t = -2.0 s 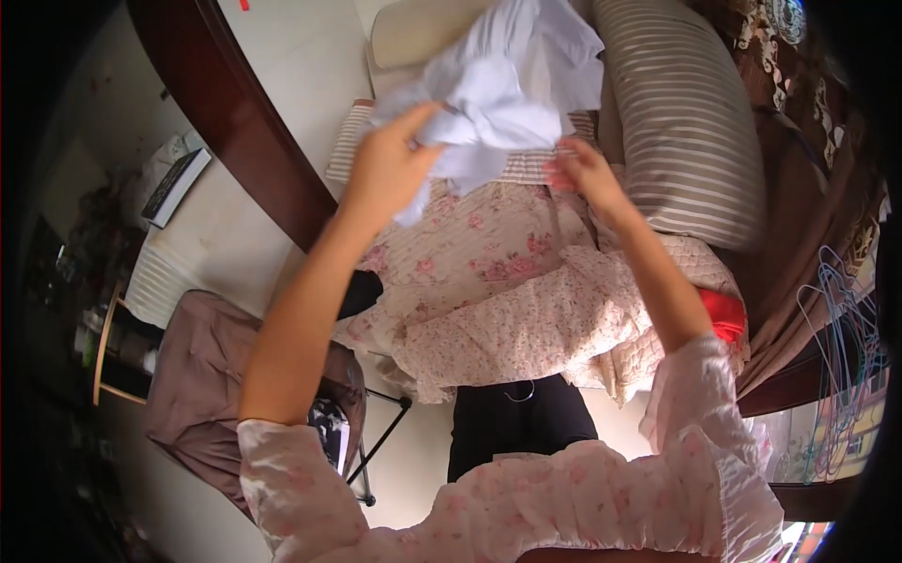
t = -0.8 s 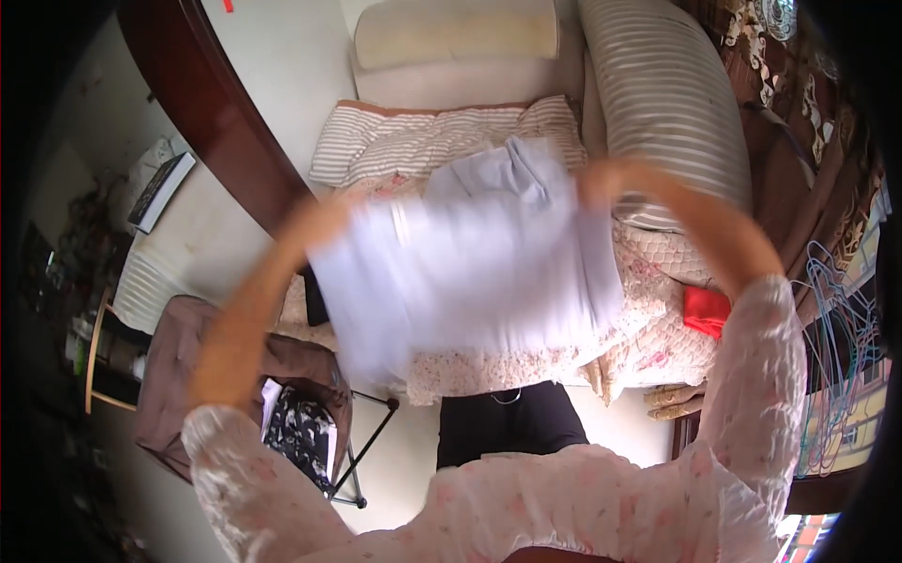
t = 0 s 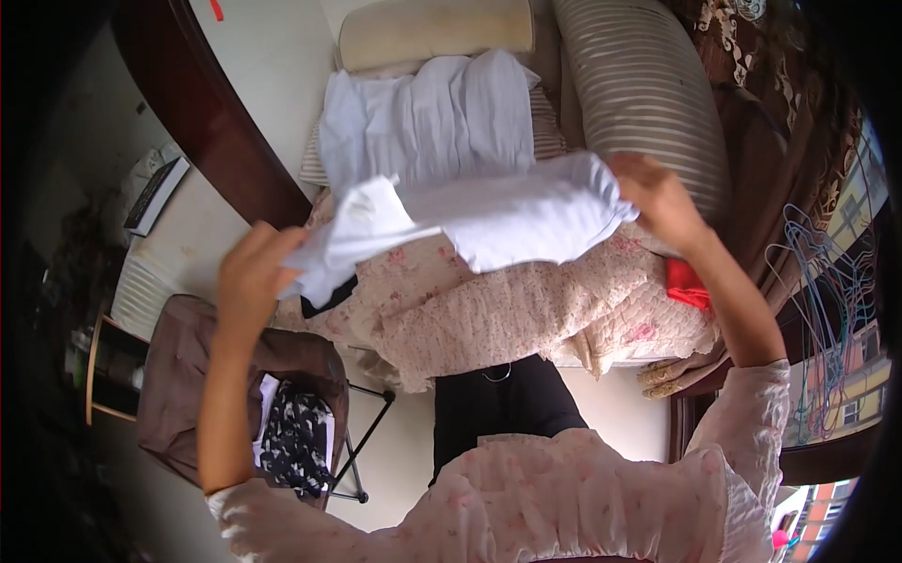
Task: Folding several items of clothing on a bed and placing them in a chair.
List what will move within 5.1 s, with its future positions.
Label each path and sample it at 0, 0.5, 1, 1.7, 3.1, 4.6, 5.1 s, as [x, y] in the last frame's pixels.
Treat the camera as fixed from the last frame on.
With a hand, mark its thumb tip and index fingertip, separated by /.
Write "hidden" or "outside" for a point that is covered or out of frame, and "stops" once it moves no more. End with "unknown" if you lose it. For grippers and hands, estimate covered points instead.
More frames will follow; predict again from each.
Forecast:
pale lavender dress: [451, 176] [454, 261] [459, 266] [449, 239] [413, 237] [445, 246] [473, 272]
left hand: [304, 266]/[302, 235] [392, 419]/[400, 408] [433, 410]/[439, 393] [478, 256]/[468, 239] [479, 256]/[467, 241] [478, 257]/[470, 241] [428, 271]/[424, 249]
right hand: [624, 195]/[608, 186] [619, 332]/[596, 322] [593, 354]/[575, 341] [516, 136]/[525, 136] [327, 239]/[326, 218] [430, 185]/[427, 167] [558, 239]/[557, 230]

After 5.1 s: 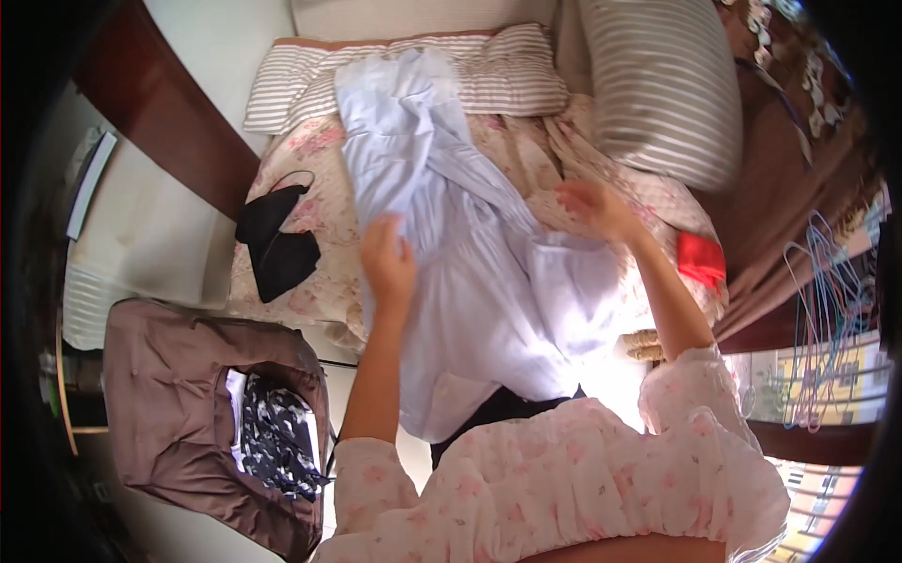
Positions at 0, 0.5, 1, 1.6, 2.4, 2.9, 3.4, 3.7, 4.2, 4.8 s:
pale lavender dress: [458, 239] [453, 249] [443, 237] [434, 229] [430, 215] [416, 185] [441, 258] [444, 272] [448, 274] [449, 306]
left hand: [403, 240]/[396, 214] [375, 291]/[380, 264] [383, 259]/[379, 228] [402, 229]/[401, 204] [428, 172]/[421, 155] [444, 193]/[438, 171] [417, 212]/[410, 195] [321, 222]/[326, 211] [417, 204]/[409, 183] [374, 386]/[375, 384]
right hand: [562, 202]/[557, 189] [553, 346]/[541, 331] [504, 205]/[500, 187] [448, 225]/[436, 205] [443, 105]/[446, 99] [400, 72]/[410, 68] [487, 213]/[470, 207] [509, 240]/[483, 236] [429, 205]/[422, 181] [543, 365]/[535, 348]

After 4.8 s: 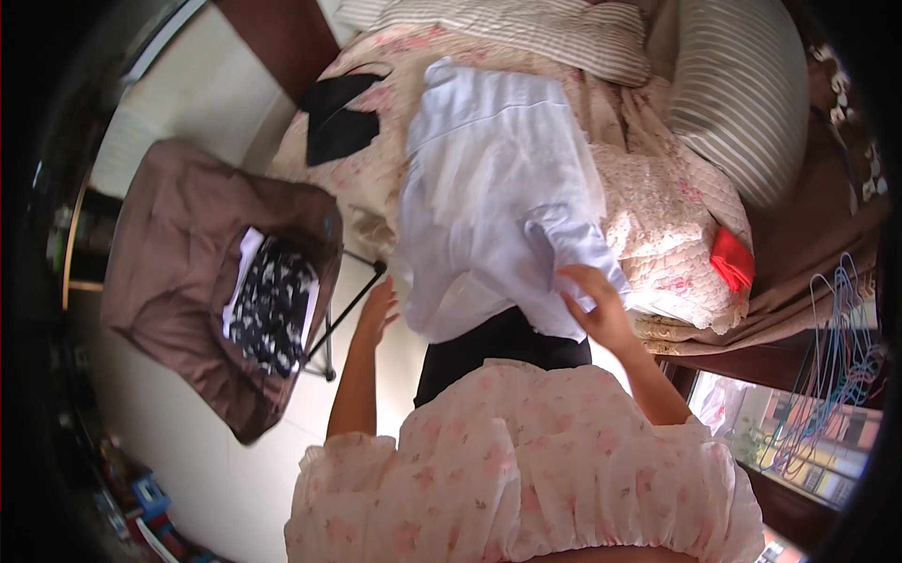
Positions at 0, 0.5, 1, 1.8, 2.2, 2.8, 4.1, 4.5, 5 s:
pale lavender dress: [496, 204] [494, 204] [513, 193] [525, 208] [525, 204] [511, 204] [518, 190] [510, 193] [520, 187]
left hand: [392, 275]/[391, 279] [401, 263]/[431, 271] [506, 291]/[517, 280] [520, 309]/[533, 297] [492, 278]/[506, 255] [418, 217]/[436, 220] [505, 268]/[499, 275] [480, 253]/[482, 258] [522, 296]/[539, 284]
right hand: [566, 291]/[564, 270] [449, 223]/[435, 204] [477, 274]/[468, 254] [475, 370]/[468, 366] [556, 295]/[559, 252] [510, 301]/[501, 283] [442, 131]/[432, 120] [487, 166]/[478, 161] [458, 192]/[446, 167]

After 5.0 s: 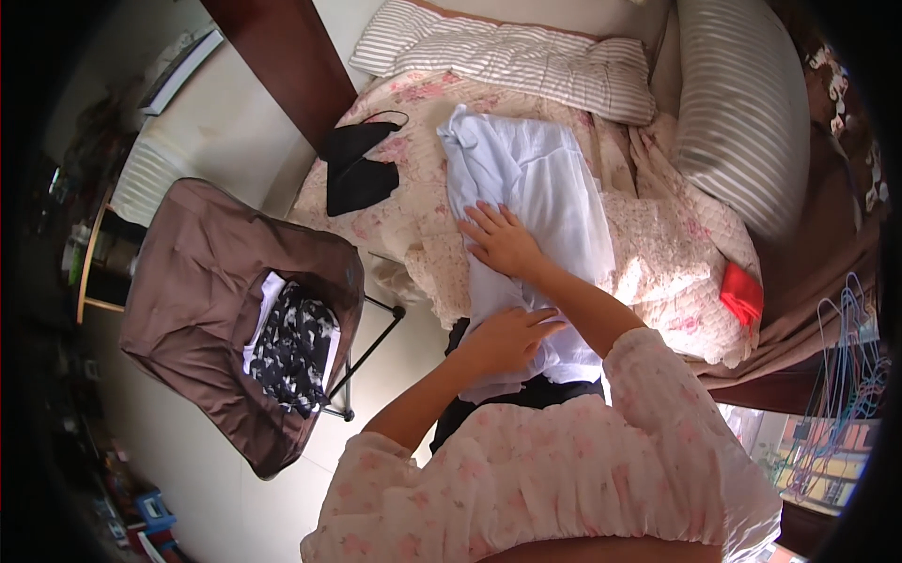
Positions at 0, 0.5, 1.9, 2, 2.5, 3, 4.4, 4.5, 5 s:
pale lavender dress: [528, 239] [525, 264] [507, 162] [501, 172] [493, 161] [249, 358] [297, 366] stops
pink floral dress: [651, 251] [651, 251] [651, 251] [651, 251] [651, 251] [651, 251] [559, 256] [565, 244] [483, 241]
left hand: [533, 344]/[550, 332] [472, 321]/[504, 308] [444, 127]/[432, 130] [450, 141]/[429, 142] [445, 130]/[437, 133] [217, 368]/[221, 365] [489, 308]/[497, 273] [480, 278]/[483, 260] [415, 113]/[413, 101]
right hand: [470, 244]/[458, 220] [585, 307]/[550, 302] [545, 128]/[560, 127] [538, 144]/[560, 142] [532, 131]/[543, 116] [279, 279]/[285, 259] [537, 329]/[538, 319] [550, 289]/[553, 284] [635, 120]/[630, 132]

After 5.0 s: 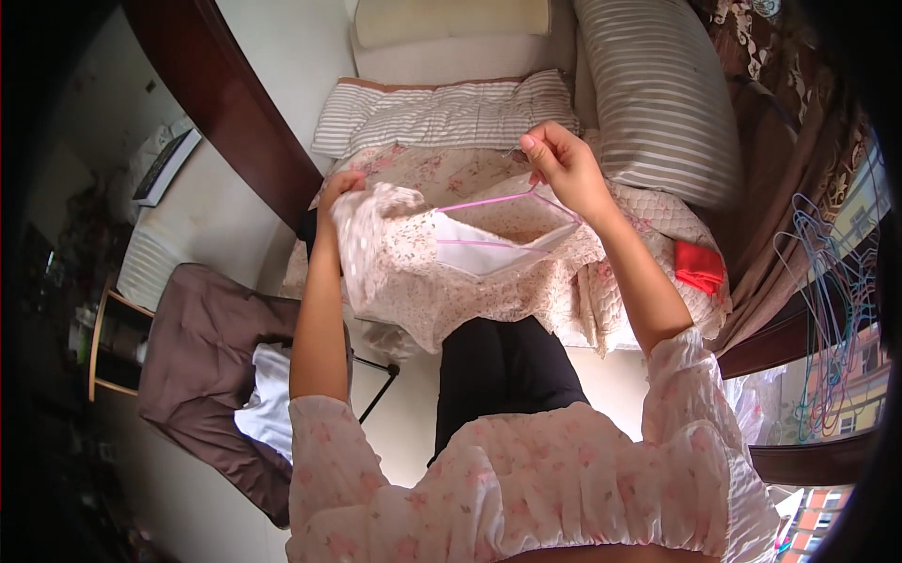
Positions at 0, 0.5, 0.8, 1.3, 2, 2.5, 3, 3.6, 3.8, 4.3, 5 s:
pink floral dress: [465, 267] [511, 262] [513, 259] [550, 263] [572, 247] [572, 247] [572, 247] [572, 247] [572, 247] [537, 246] [488, 231]
pink clothes hanger: [507, 218] [526, 225] [526, 231] [580, 199] [638, 297] [703, 335] [797, 288] [835, 277] [835, 274] [835, 260] [835, 260]
left hand: [407, 174]/[404, 166] [448, 214]/[437, 191] [413, 217]/[414, 199] [505, 239]/[509, 222] [512, 201]/[573, 234] [645, 188]/[633, 230] [656, 222]/[662, 215] [579, 253]/[584, 246] [545, 256]/[546, 245] [514, 256]/[517, 230] [361, 61]/[386, 50]
right hand: [560, 147]/[562, 158] [552, 184]/[553, 187] [604, 204]/[597, 208] [707, 175]/[692, 182] [704, 226]/[694, 245] [703, 402]/[692, 387] [820, 397]/[819, 389] [848, 379]/[846, 373] [846, 392]/[855, 386] [606, 276]/[615, 253] [627, 118]/[626, 119]

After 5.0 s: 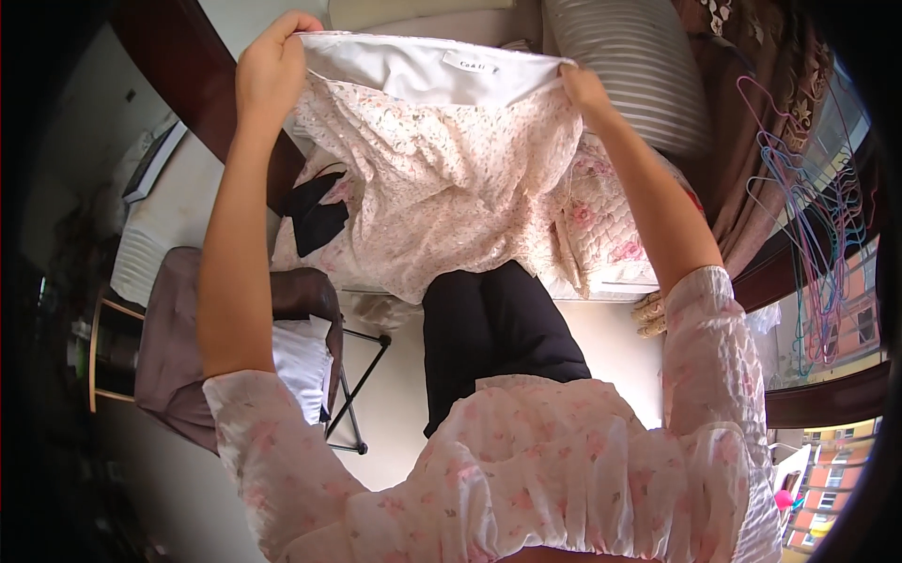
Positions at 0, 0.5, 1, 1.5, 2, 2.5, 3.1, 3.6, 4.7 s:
pink floral dress: [437, 176] [471, 175] [467, 214] [439, 131] outside [455, 148] [461, 198] hidden [461, 183]
left hand: [299, 35]/[323, 21] [320, 118]/[326, 112] [365, 309]/[362, 296] [269, 20]/[274, 10] [213, 3]/outside [338, 223]/[345, 213] [356, 363]/[350, 349] unknown
right hand: [566, 61]/[566, 64] [581, 8]/outside [649, 282]/[628, 253] [563, 4]/outside outside [595, 170]/[588, 167] [629, 329]/[627, 323] unknown

